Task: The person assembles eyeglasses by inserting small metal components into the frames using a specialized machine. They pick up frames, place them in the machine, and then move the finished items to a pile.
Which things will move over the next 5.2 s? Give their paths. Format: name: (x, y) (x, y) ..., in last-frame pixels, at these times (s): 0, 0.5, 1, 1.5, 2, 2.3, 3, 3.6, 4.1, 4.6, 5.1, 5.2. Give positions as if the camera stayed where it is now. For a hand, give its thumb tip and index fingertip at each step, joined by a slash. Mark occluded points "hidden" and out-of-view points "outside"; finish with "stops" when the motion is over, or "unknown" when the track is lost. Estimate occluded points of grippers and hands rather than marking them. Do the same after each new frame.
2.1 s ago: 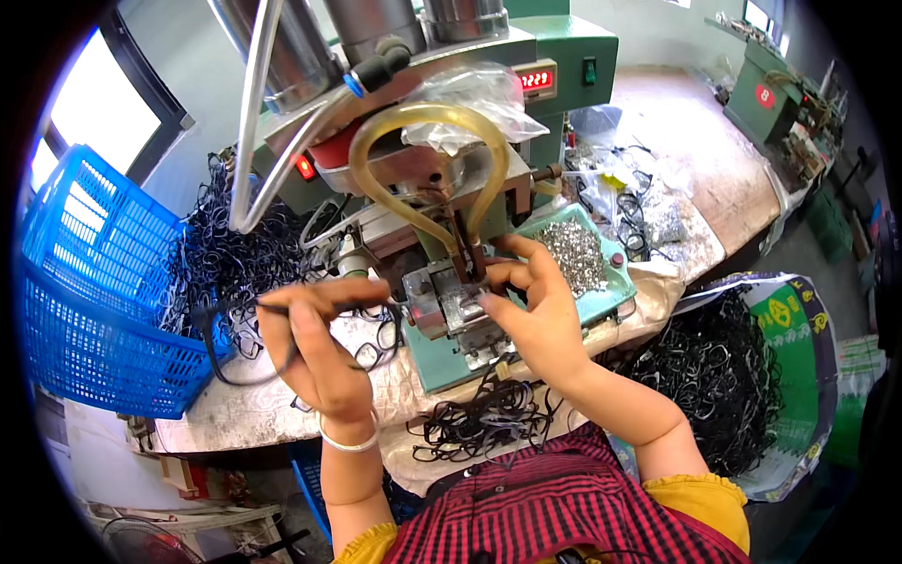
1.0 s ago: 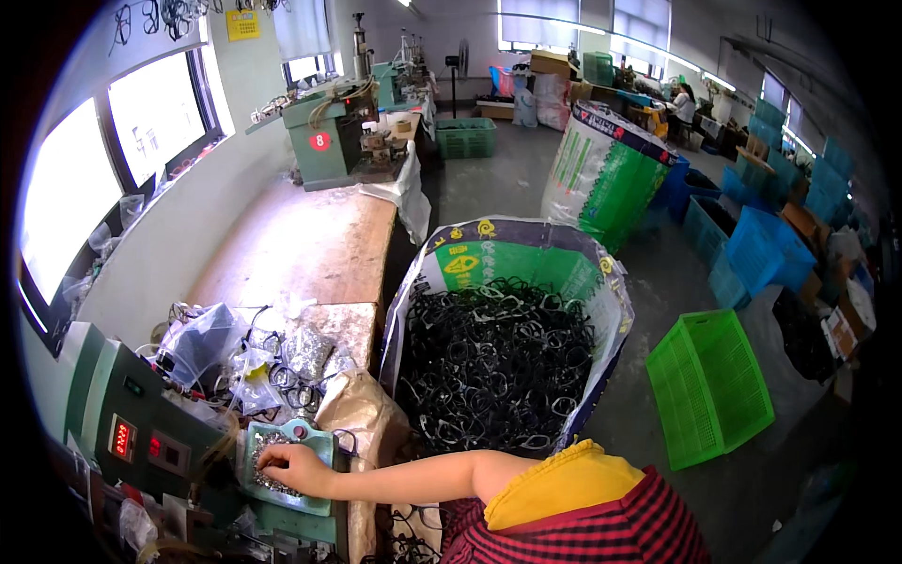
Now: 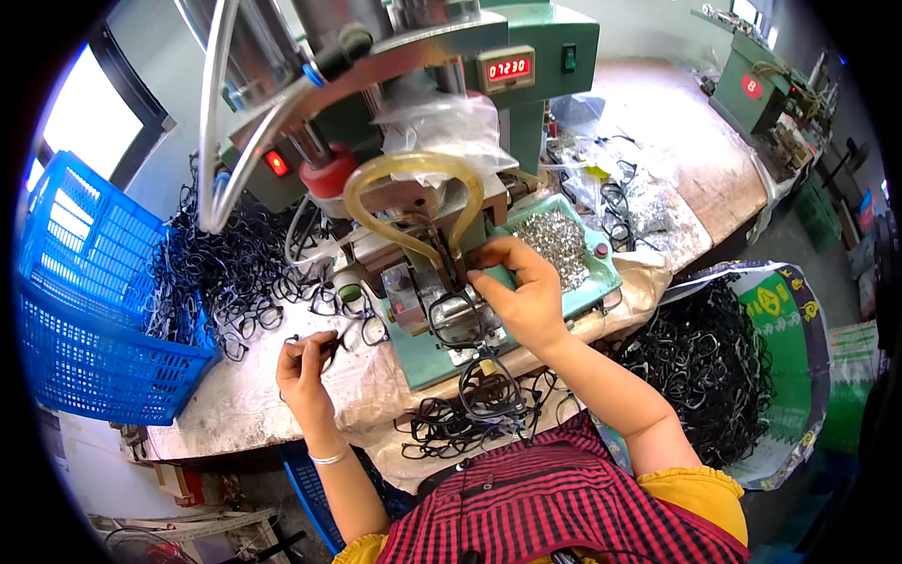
black eyeglass frame: (321, 350) (381, 351) (470, 350) (473, 356) (473, 356) (473, 356) hidden hidden hidden hidden hidden hidden
black eyeglass frame: hidden (288, 376) (288, 376) (288, 376) (287, 378) (315, 353) (498, 411) (479, 347) (473, 355) stops
left hand: (309, 339)/(312, 351) (483, 391)/(451, 397) (518, 394)/(497, 393) (221, 419)/(215, 414) (268, 392)/(270, 393) (296, 348)/(303, 351) (515, 431)/(466, 418) (518, 417)/(498, 380) (318, 316)/(313, 318) (317, 360)/(321, 359) (296, 345)/(296, 335) (270, 371)/(269, 356)
right hand: (476, 276)/(479, 253) (478, 297)/(470, 261) (524, 267)/(522, 251) (564, 243)/(564, 236) (616, 284)/(615, 276) (485, 270)/(482, 246) (489, 288)/(477, 249) (515, 234)/(519, 230) (549, 228)/(547, 222) (593, 284)/(593, 276) (469, 281)/(478, 240) (459, 287)/(470, 240)

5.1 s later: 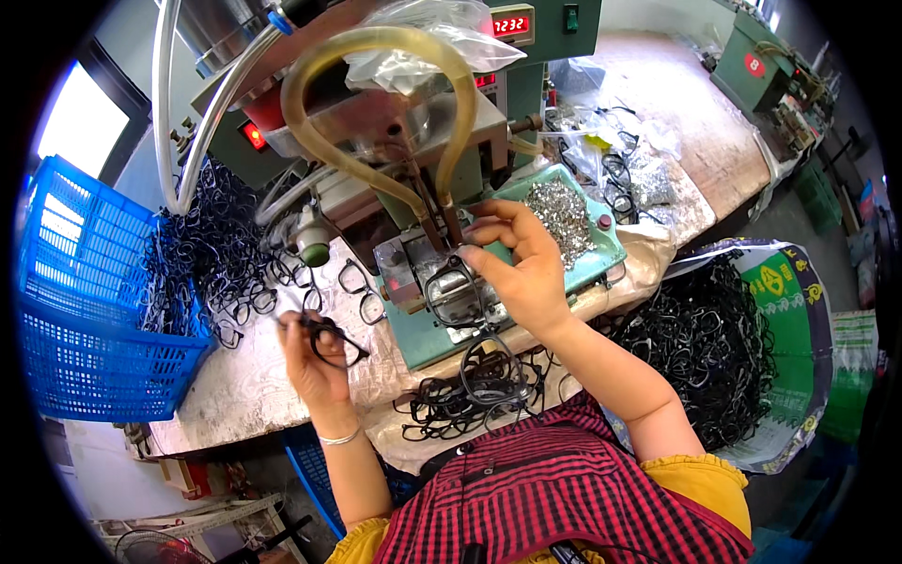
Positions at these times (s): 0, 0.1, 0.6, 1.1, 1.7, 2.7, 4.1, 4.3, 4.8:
black eyeglass frame: (324, 338) (314, 346) (480, 333) (478, 330) (478, 330) hidden hidden hidden hidden
black eyeglass frame: (307, 286) (307, 286) (307, 286) (307, 286) (324, 311) (418, 332) (459, 341) stops
left hand: (288, 326)/(288, 315) (259, 355)/(258, 340) (480, 345)/(488, 333) (372, 405)/(361, 389) (342, 344)/(334, 336) (478, 426)/(413, 431) (316, 281)/(317, 255) (328, 346)/(334, 325) (301, 326)/(316, 305)
right hand: (469, 252)/(479, 209) (459, 259)/(470, 209) (558, 235)/(560, 223) (576, 208)/(571, 204) (592, 249)/(588, 239) (459, 263)/(469, 209) (572, 223)/(571, 213) (593, 247)/(592, 239) (475, 249)/(484, 214)

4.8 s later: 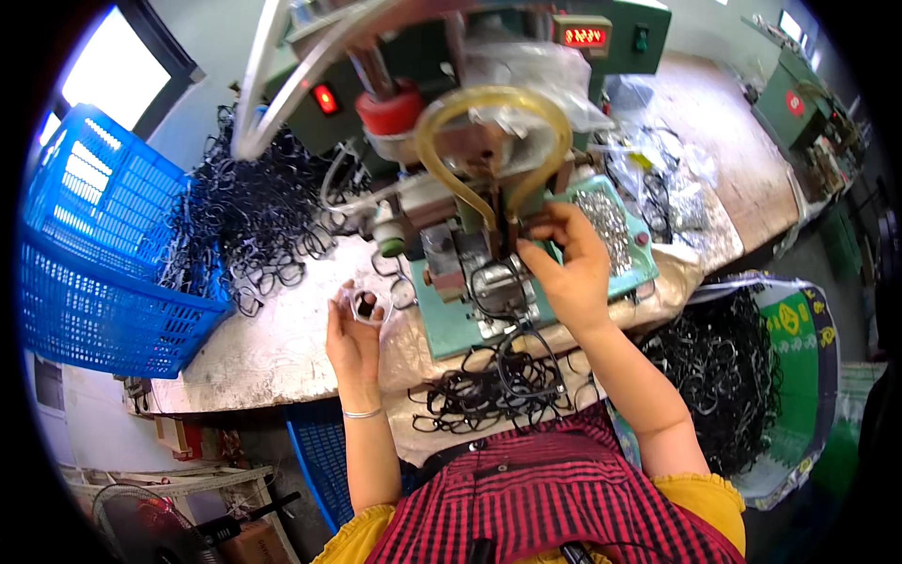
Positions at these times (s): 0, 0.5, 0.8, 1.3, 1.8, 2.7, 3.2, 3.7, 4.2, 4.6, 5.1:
clear eyeglass frame: (368, 305) (346, 304) (518, 334) (517, 326) (517, 326) (517, 326) (517, 326) hidden hidden hidden hidden
black eyeglass frame: (395, 279) (395, 279) (395, 279) (395, 279) (395, 279) (342, 297) (491, 314) (513, 329) stops
black eyeglass frame: hidden hidden hidden hidden hidden hidden hidden hidden (283, 264) (321, 287) (359, 297)
left hand: (329, 303)/(347, 283) (374, 293)/(391, 276) (515, 347)/(528, 328) (434, 329)/(403, 306) (330, 215)/(317, 196) (338, 298)/(346, 281) (508, 346)/(520, 331) (525, 342)/(540, 320) (290, 253)/(272, 250) (330, 311)/(320, 302) (367, 299)/(368, 299)
right hand: (520, 247)/(533, 214) (511, 275)/(521, 216) (597, 250)/(603, 235) (615, 238)/(615, 232) (590, 224)/(589, 214) (517, 243)/(531, 206) (544, 248)/(541, 224) (591, 233)/(594, 225) (598, 216)/(596, 210) (649, 277)/(651, 267) (521, 244)/(538, 203)

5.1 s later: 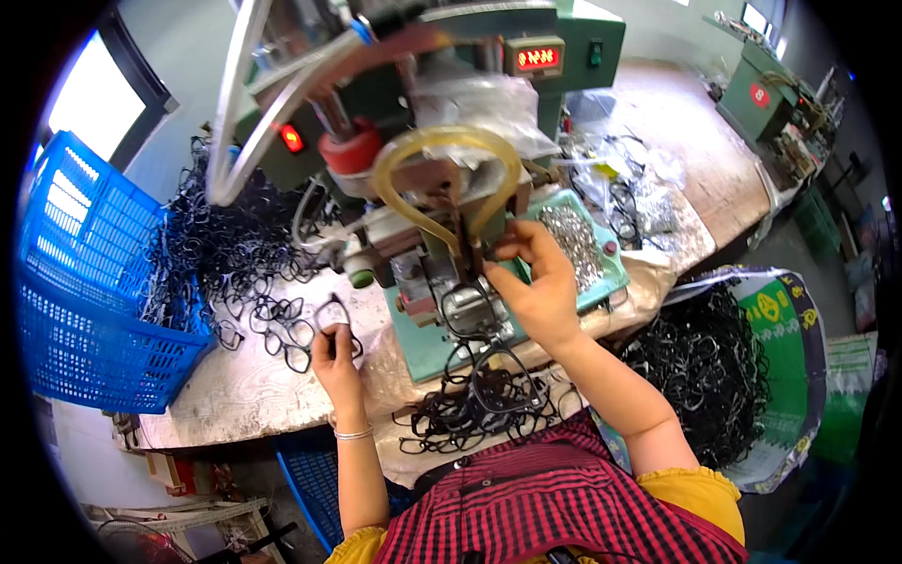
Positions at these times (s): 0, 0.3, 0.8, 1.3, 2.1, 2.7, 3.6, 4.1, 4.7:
black eyeglass frame: (337, 327) (316, 340) (484, 346) (486, 347) (486, 347) (486, 347) hidden hidden hidden
black eyeglass frame: (278, 310) (278, 310) (278, 310) (278, 310) (297, 302) (313, 318) (481, 347) (495, 347) (495, 347)
black eyeglass frame: hidden hidden hidden hidden hidden hidden (287, 352) (287, 352) (295, 315)
left hand: (344, 329)/(346, 329) (316, 330)/(320, 308) (493, 359)/(499, 345) (423, 393)/(417, 375) (310, 316)/(296, 301) (292, 322)/(297, 312) (490, 359)/(498, 346) (264, 356)/(260, 352) (298, 300)/(306, 293)
right hand: (488, 266)/(502, 225) (474, 277)/(493, 219) (564, 260)/(569, 247) (595, 242)/(596, 239) (608, 284)/(610, 274) (481, 271)/(495, 219) (537, 243)/(535, 233) (569, 223)/(565, 212) (577, 278)/(576, 265)

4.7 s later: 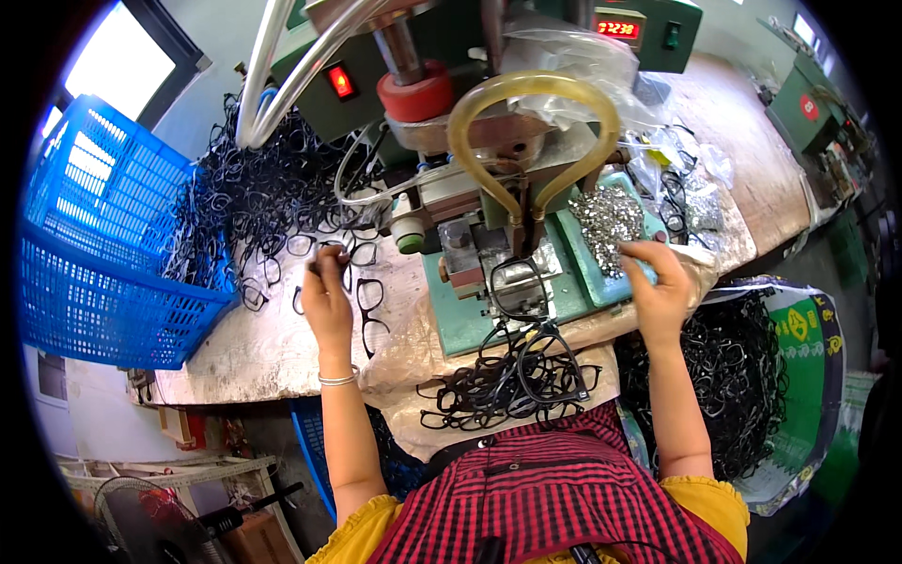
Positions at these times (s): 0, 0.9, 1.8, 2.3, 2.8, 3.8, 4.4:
black eyeglass frame: (324, 275) (516, 346) (528, 333) (528, 333) (528, 333) hidden hidden
black eyeglass frame: hidden (317, 316) (317, 316) (317, 316) (312, 308) (535, 328) (530, 329)
bunch of black eyeglass frames: (502, 386) (502, 386) (525, 397) (665, 367) hidden hidden hidden
left hand: (329, 259)/(338, 252) (531, 356)/(552, 341) (477, 349)/(500, 354) (688, 403)/(688, 355) (336, 313)/(328, 305) (536, 338)/(549, 323) (368, 359)/(360, 343)
right hand: (625, 264)/(626, 249) (578, 242)/(581, 214) (632, 235)/(632, 228) (659, 236)/(654, 221) (566, 257)/(564, 239) (608, 242)/(613, 227) (638, 232)/(632, 222)

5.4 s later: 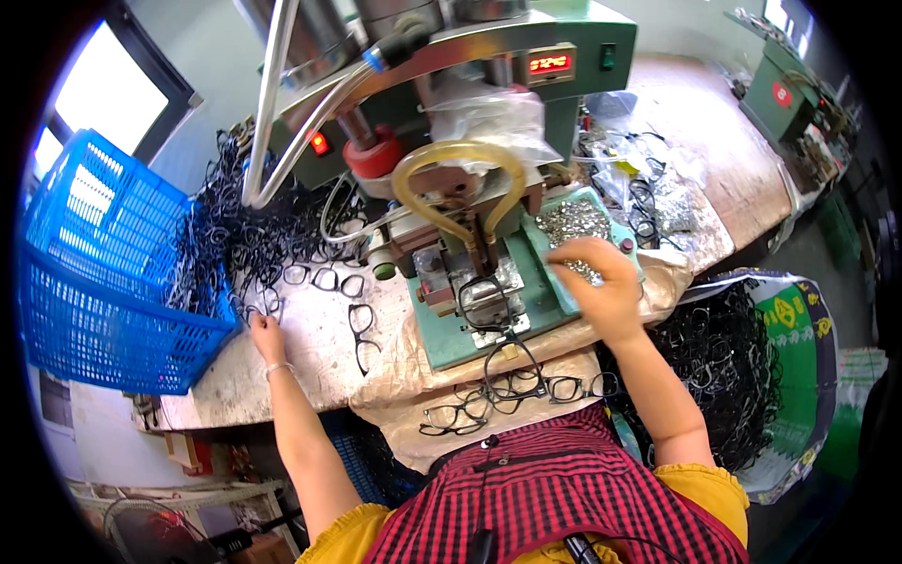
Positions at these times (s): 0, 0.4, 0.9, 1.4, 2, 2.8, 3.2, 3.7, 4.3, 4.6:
black eyeglass frame: (261, 309) (295, 284) (505, 332) (505, 335) (505, 335) (505, 335) hidden hidden hidden hidden
black eyeglass frame: hidden hidden (311, 316) (311, 316) (329, 305) (279, 339) (426, 413) (399, 354) (421, 363) (504, 332)
left hand: (265, 315)/(263, 315) (301, 285)/(303, 290) (495, 353)/(508, 345) (479, 383)/(478, 367) (327, 311)/(317, 311) (302, 312)/(314, 302) (455, 346)/(470, 333) (411, 371)/(429, 389) (425, 365)/(452, 347) (496, 347)/(532, 330)
right hand: (560, 272)/(557, 259) (490, 269)/(501, 223) (583, 252)/(587, 239) (587, 230)/(590, 225) (597, 242)/(595, 232) (507, 263)/(521, 223) (508, 287)/(512, 223) (599, 263)/(606, 255) (602, 246)/(605, 241) (608, 229)/(608, 222)

